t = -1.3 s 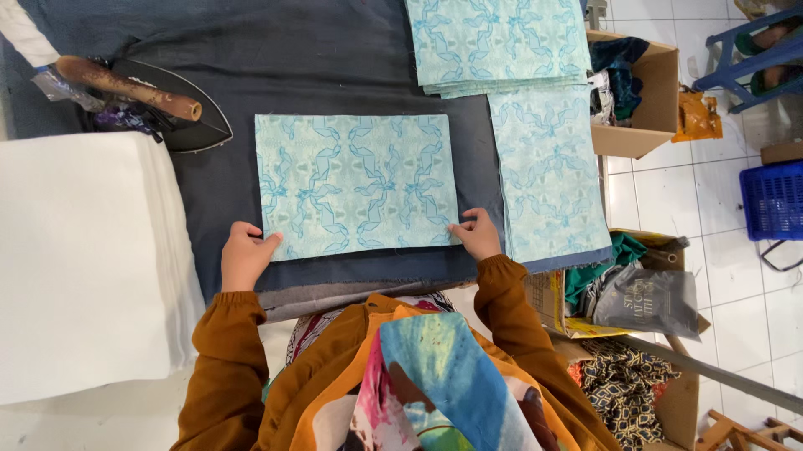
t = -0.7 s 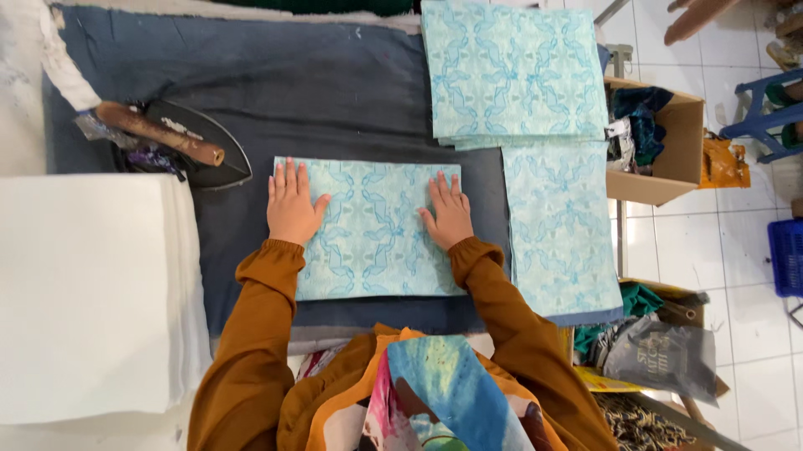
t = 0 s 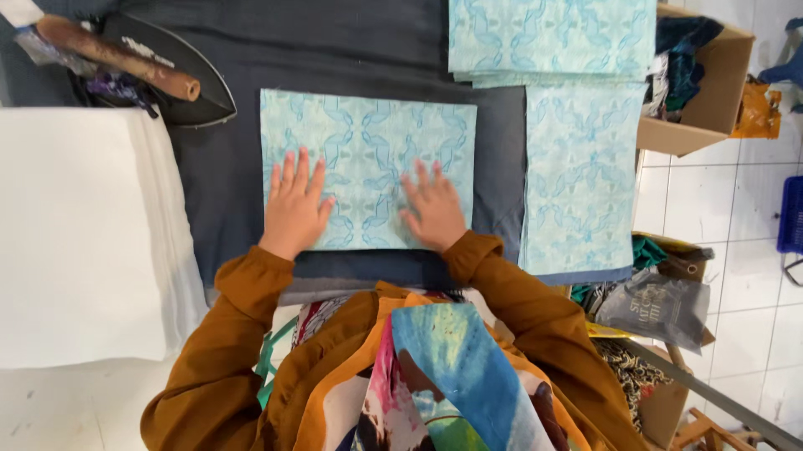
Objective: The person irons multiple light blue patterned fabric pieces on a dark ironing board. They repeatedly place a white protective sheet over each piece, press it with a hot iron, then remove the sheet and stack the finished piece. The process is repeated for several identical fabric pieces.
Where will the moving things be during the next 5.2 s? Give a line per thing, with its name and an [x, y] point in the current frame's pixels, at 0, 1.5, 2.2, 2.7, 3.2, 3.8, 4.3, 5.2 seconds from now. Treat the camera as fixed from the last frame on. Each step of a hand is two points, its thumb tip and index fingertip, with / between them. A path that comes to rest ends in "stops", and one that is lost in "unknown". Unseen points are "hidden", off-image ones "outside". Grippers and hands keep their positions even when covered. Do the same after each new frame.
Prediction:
black iron with wooden handle: [153, 73] [277, 77] [286, 159] [288, 159] [283, 76] [297, 166] [267, 226] [360, 95]
left hand: [332, 198]/[316, 157] [299, 68]/[251, 35] [309, 177]/[315, 144] [309, 176]/[310, 146] [290, 51]/[289, 43] [323, 162]/[321, 145] [275, 241]/[275, 237] [385, 92]/[372, 62]
right hand: [405, 212]/[410, 172] [327, 289]/[304, 279] [270, 270]/[254, 246] [267, 275]/[262, 244] [267, 279]/[258, 251] [424, 193]/[436, 158] [427, 184]/[439, 148] [373, 281]/[367, 254]

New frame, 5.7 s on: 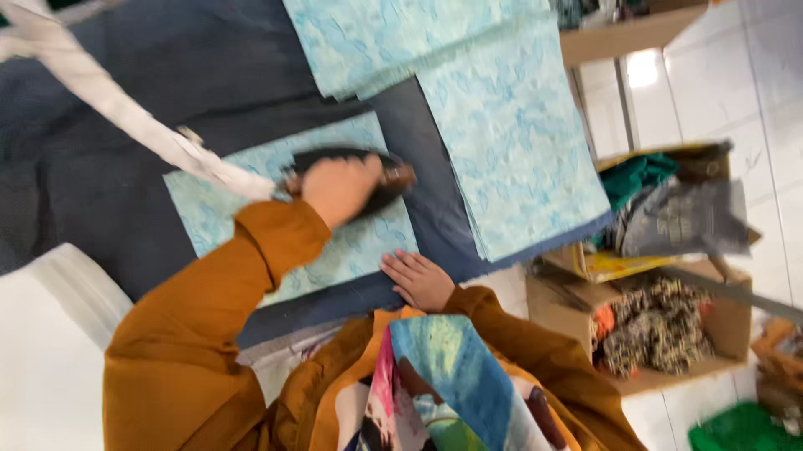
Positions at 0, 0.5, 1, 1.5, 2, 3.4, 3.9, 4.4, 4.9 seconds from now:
black iron with wooden handle: [349, 183] [346, 160] [358, 198] [348, 277] [289, 280] [159, 174] [213, 287] [198, 269] [288, 233]
left hand: [368, 176]/[365, 171] [370, 171]/[352, 133] [384, 196]/[382, 197] [377, 268]/[370, 263] [319, 273]/[317, 272] [142, 144]/[131, 131] [233, 267]/[229, 270] [230, 248]/[207, 238] [308, 214]/[304, 214]
right hand: [396, 290]/[382, 267] [445, 239]/[438, 230] [355, 119]/[318, 79] [370, 132]/[347, 119] [378, 131]/[350, 118] [415, 279]/[404, 263] [416, 281]/[404, 264] [410, 284]/[401, 270] [407, 286]/[395, 271]

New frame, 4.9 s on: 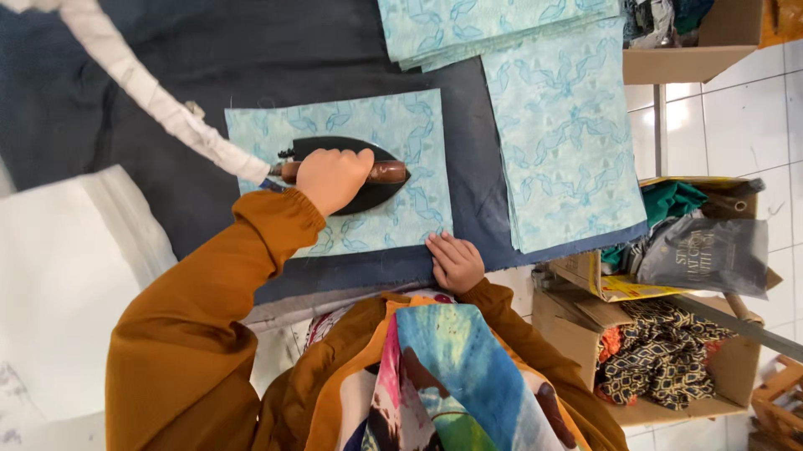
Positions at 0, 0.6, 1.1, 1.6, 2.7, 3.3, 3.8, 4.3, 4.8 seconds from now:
light blue patterned fabric piece: [341, 173] [341, 173] [341, 173] [341, 173] [341, 173] [333, 191] [334, 149] outside outside
black iron with wooden handle: [344, 175] [310, 72] [409, 115] [408, 138] [328, 238] [112, 145] [109, 120] stops
left hand: [357, 165]/[354, 164] [338, 63]/[311, 30] [435, 104]/[435, 99] [444, 154]/[437, 122] [341, 241]/[336, 239] [120, 150]/[89, 136] [232, 242]/[188, 224] [261, 299]/[234, 297] unknown
right hand: [437, 255]/[429, 239] [440, 255]/[430, 239] [440, 258]/[432, 240] [531, 224]/[533, 230] [448, 257]/[446, 241] [430, 211]/[451, 204] [435, 117]/[442, 116] outside outside

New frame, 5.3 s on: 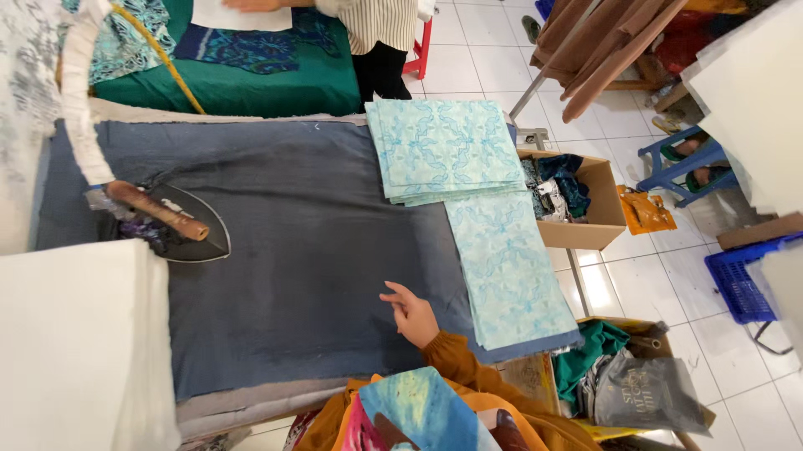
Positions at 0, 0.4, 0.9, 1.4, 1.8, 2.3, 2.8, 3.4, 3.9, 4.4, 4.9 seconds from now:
white rectangular sheet: [69, 351] [69, 351] [408, 294] [342, 276] [354, 271] stops
left hand: [93, 419]/[76, 422] [78, 374]/[71, 373] [338, 288]/[357, 255] [264, 306]/[252, 289] [202, 261]/[184, 228] [173, 241]/[164, 224] [264, 283]/[233, 255] [452, 291]/[448, 266] [739, 368]/[774, 358] outside outside
right hand: [396, 305]/[389, 281] [359, 341]/[356, 310] [423, 320]/[393, 294] [415, 310]/[421, 302] [433, 322]/[457, 304] [473, 317]/[481, 310] [491, 318]/[499, 317] outside outside outside outside

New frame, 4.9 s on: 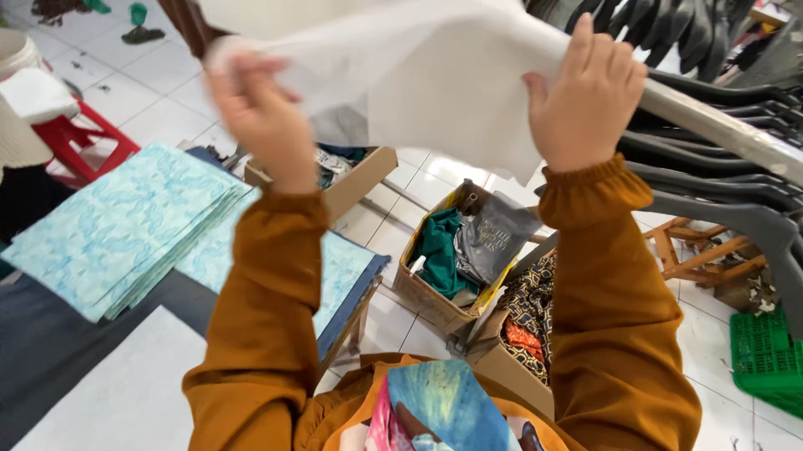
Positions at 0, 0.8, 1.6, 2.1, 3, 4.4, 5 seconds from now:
thin translucent white sheet: [370, 63] [242, 387] outside [212, 433] [236, 387] [236, 387] [300, 323]
light blue patterned fabric piece: [226, 257] [226, 257] [226, 257] [226, 257] [264, 236] outside [158, 401]
left hand: [241, 64]/[251, 54] outside outside outside [132, 412]/[106, 412] outside [133, 432]/[126, 440]
right hand: [532, 81]/[594, 23] [276, 386]/[251, 378] [230, 437]/[207, 392] [269, 366]/[262, 350] [320, 289]/[325, 277] [197, 394]/[197, 394] [254, 306]/[259, 296]

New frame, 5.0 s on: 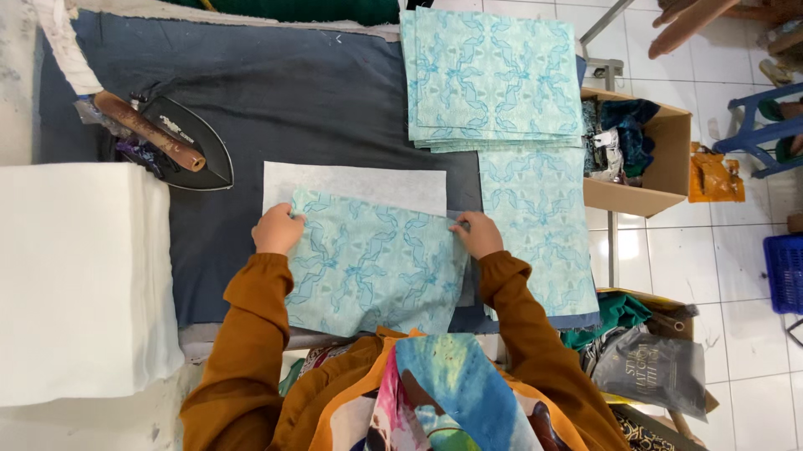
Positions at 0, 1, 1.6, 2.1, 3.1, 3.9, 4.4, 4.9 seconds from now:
thin translucent white sheet: [462, 278] [381, 230] hidden hidden hidden hidden hidden hidden
light blue patterned fabric piece: [374, 263] [379, 273] [348, 304] [337, 294] [305, 315] [313, 336] [310, 328] [306, 324]
left hand: [302, 219]/[292, 215] [232, 251]/[214, 239] [155, 284]/[105, 250] [161, 307]/[124, 276] [82, 259]/[60, 268] [70, 271]/[66, 276] [73, 270]/[53, 272] [74, 268]/[51, 263]
right hand: [452, 229]/[461, 224] [530, 262]/[537, 256] [525, 291]/[549, 261] [502, 283]/[504, 278] [535, 274]/[533, 269] [532, 303]/[538, 294] [535, 309]/[546, 308] [527, 314]/[542, 312]

